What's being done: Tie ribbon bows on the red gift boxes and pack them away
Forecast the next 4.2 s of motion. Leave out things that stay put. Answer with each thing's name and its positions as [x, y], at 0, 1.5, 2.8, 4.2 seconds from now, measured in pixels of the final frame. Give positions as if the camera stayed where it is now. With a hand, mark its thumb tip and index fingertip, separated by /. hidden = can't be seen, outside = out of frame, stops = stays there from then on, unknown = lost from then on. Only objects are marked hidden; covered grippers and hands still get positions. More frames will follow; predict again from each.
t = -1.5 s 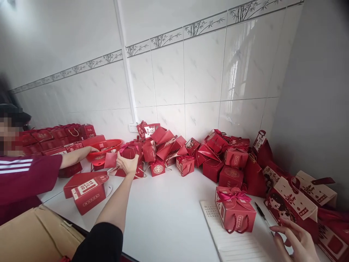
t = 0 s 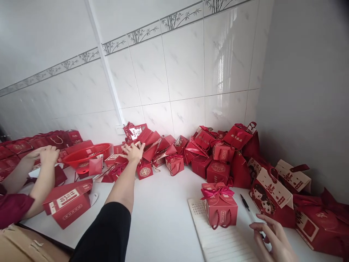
left hand: [144, 145]/[135, 144] [159, 149]/[160, 144] [173, 189]/[174, 180] [203, 187]/[201, 195]
right hand: [255, 231]/[252, 229] [259, 229]/[253, 230] [257, 230]/[252, 229] [232, 195]/[231, 188]

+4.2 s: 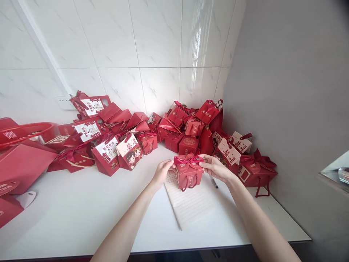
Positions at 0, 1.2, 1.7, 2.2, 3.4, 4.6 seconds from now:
red gift box with satin ribbon and cord handles: [189, 172] [188, 172] [188, 172] [187, 172] [185, 201] [185, 206]
left hand: [175, 161]/[173, 168] [177, 162]/[174, 169] [176, 163]/[173, 170] [129, 135]/[130, 139] [180, 189]/[180, 188] [180, 186]/[181, 187]
right hand: [199, 163]/[198, 158] [197, 158]/[196, 156] [197, 160]/[197, 154] [227, 136]/[226, 132] [187, 185]/[183, 189] [187, 189]/[187, 190]

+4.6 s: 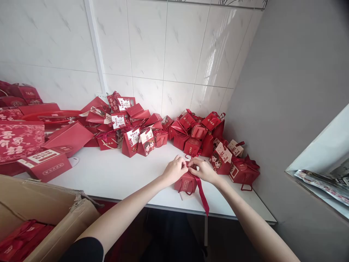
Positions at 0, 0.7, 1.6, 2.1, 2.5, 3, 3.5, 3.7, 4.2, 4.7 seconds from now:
red gift box with satin ribbon and cord handles: [186, 181] [187, 178] [189, 177] stops
left hand: [184, 166]/[185, 167] [185, 166]/[184, 167] [169, 149]/[171, 154] [177, 147]/[177, 151] [195, 128]/[190, 133] [196, 132]/[196, 128] [199, 125]/[199, 131] [201, 124]/[200, 130] [202, 125]/[197, 133] [200, 125]/[198, 127]
right hand: [190, 169]/[189, 169] [210, 147]/[207, 153] [232, 146]/[231, 150] [251, 139]/[248, 142] [209, 136]/[209, 136] [203, 127]/[201, 129] [196, 130]/[197, 132] [202, 124]/[198, 129] [202, 119]/[200, 125] [209, 114]/[209, 118]

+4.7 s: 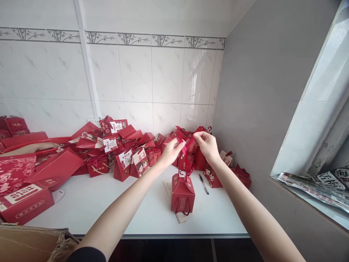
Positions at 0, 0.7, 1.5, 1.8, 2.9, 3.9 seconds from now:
left hand: [187, 143]/[186, 145] [188, 143]/[185, 145] [188, 151]/[188, 153] [186, 153]/[187, 154] [166, 180]/[164, 180] [175, 177]/[169, 185]
right hand: [193, 133]/[194, 136] [189, 154]/[189, 154] [187, 154]/[182, 158] [189, 151]/[187, 150] [201, 180]/[202, 184] [189, 182]/[192, 190]

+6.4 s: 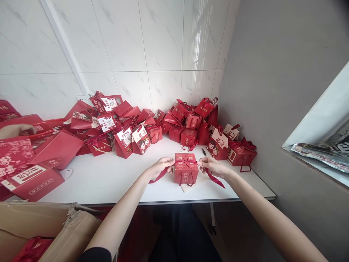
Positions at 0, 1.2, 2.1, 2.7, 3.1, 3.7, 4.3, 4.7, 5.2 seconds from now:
red gift box with satin ribbon and cord handles: [186, 169] [169, 192] [171, 193] stops
left hand: [177, 161]/[173, 167] [155, 186]/[150, 197] [157, 182]/[154, 191] [165, 179]/[164, 183] [167, 176]/[171, 179] [166, 179]/[168, 180] [169, 181]/[173, 180] [167, 178]/[171, 187] [166, 177]/[173, 185]
right hand: [196, 164]/[201, 167] [180, 183]/[185, 187] [168, 179]/[165, 181] [168, 182]/[167, 177] [168, 182]/[166, 182] [169, 179]/[175, 177] [170, 178]/[173, 179] [172, 177]/[173, 180] [174, 183]/[172, 183]

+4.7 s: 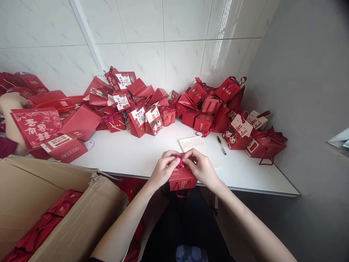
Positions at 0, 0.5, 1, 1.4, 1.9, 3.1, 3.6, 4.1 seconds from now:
red gift box with satin ribbon and cord handles: [182, 175] [183, 174] [183, 171] [182, 159] [182, 155] [182, 155] [182, 155] [191, 155]
left hand: [179, 158]/[182, 168] [178, 157]/[185, 166] [180, 156]/[185, 165] [177, 151]/[180, 158] [174, 156]/[174, 155] [176, 157]/[173, 161] [171, 151]/[166, 157] unknown
right hand: [185, 158]/[185, 161] [186, 164]/[184, 164] [189, 161]/[187, 166] [187, 158]/[183, 161] [196, 156]/[195, 155] [188, 154]/[195, 165] [192, 152]/[199, 161] [199, 150]/[207, 160]

